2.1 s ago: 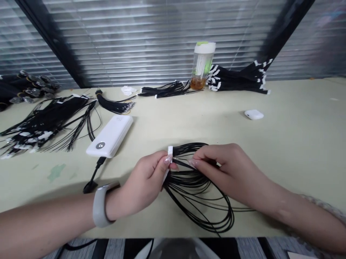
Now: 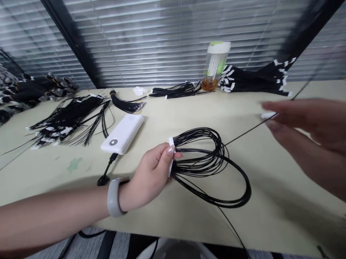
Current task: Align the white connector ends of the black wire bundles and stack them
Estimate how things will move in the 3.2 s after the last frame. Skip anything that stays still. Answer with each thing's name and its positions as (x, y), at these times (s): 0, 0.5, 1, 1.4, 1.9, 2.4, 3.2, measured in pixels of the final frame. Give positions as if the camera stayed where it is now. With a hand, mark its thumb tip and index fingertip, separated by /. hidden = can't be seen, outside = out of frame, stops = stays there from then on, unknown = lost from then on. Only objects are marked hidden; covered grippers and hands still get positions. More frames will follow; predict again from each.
black wire bundle with white connectors: (203, 160) (210, 187) (208, 191) (208, 193) (195, 154) (203, 162) (208, 189)
left hand: (174, 146)/(178, 160) (181, 157)/(182, 173) (184, 161)/(184, 179) (186, 162)/(186, 180) (165, 139)/(171, 149) (174, 146)/(178, 160) (183, 165)/(188, 179)

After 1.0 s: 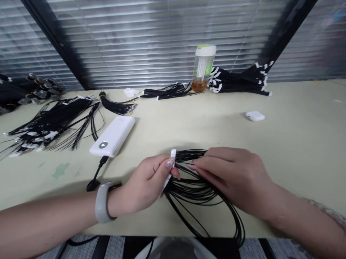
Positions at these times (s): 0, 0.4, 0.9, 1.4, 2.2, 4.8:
black wire bundle with white connectors: (197, 187) (197, 189) (185, 152) (192, 159) (197, 185) hidden
left hand: (174, 160)/(176, 177) (176, 161)/(177, 178) (156, 140)/(162, 150) (164, 146)/(169, 159) (173, 164)/(179, 177) unknown
right hand: (201, 168)/(200, 176) (197, 169)/(193, 174) (210, 178)/(214, 188) (252, 131)/(260, 92) (196, 163)/(198, 175) unknown

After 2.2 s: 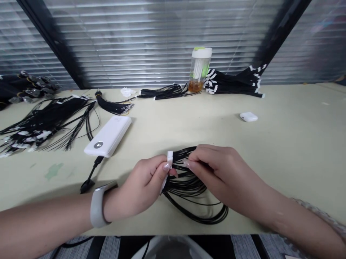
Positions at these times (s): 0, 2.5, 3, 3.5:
black wire bundle with white connectors: (192, 183) hidden (236, 70) hidden

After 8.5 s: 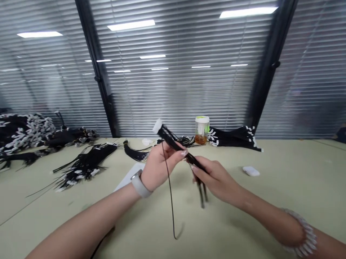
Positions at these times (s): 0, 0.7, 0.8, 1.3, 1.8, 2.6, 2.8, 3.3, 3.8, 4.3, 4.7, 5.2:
black wire bundle with white connectors: (185, 153) (195, 180) (197, 181) (200, 177) (196, 189) (185, 178) (189, 176) (195, 185) (188, 191) (179, 202) (175, 201) (168, 196)
left hand: (186, 154)/(185, 152) (167, 176)/(165, 174) (168, 178)/(165, 175) (170, 183)/(168, 185) (165, 186)/(165, 186) (160, 173)/(158, 176) (161, 174)/(159, 177) (165, 183)/(162, 173) (162, 168)/(163, 178) (158, 164)/(159, 180) (160, 164)/(159, 178) (153, 161)/(153, 176)
right hand: (193, 167)/(188, 168) (227, 186)/(218, 181) (229, 185)/(221, 179) (235, 172)/(226, 168) (226, 177)/(225, 173) (220, 194)/(227, 197) (231, 176)/(233, 178) (233, 176)/(231, 165) (182, 154)/(183, 149) (161, 173)/(162, 168) (170, 168)/(168, 164) (176, 174)/(188, 178)

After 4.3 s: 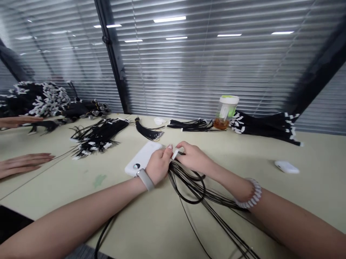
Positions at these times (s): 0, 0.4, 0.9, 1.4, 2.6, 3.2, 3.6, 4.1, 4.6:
black wire bundle with white connectors: (195, 189) (190, 187) (185, 183) (187, 183) (190, 188) (185, 188) (187, 197) (189, 200) (185, 188)
left hand: (174, 146)/(174, 163) (177, 146)/(175, 161) (169, 142)/(168, 158) (169, 144)/(170, 157) (174, 147)/(171, 161) (170, 146)/(169, 161) (173, 148)/(169, 165) (179, 152)/(173, 168) (176, 146)/(174, 162)
right hand: (175, 155)/(176, 150) (187, 152)/(184, 147) (198, 160)/(213, 167) (179, 167)/(184, 180) (248, 107)/(235, 100) (190, 149)/(194, 156) (187, 152)/(190, 159) (187, 157)/(193, 165) (190, 161)/(192, 154)

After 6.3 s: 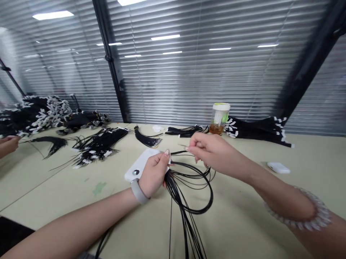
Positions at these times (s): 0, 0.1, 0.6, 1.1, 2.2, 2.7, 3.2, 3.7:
black wire bundle with white connectors: (187, 191) (187, 192) (189, 197) (190, 200) (175, 185) (181, 193) (178, 191) (179, 194)
left hand: (170, 153)/(170, 168) (171, 153)/(171, 170) (173, 155)/(171, 172) (175, 157)/(172, 174) (164, 147)/(165, 160) (162, 150)/(166, 162) (159, 150)/(165, 160) (162, 152)/(168, 160)
right hand: (189, 148)/(193, 153) (187, 155)/(193, 163) (185, 162)/(193, 169) (184, 160)/(192, 170) (184, 179)/(198, 188) (178, 179)/(185, 193) (172, 177)/(178, 188) (174, 177)/(178, 184)

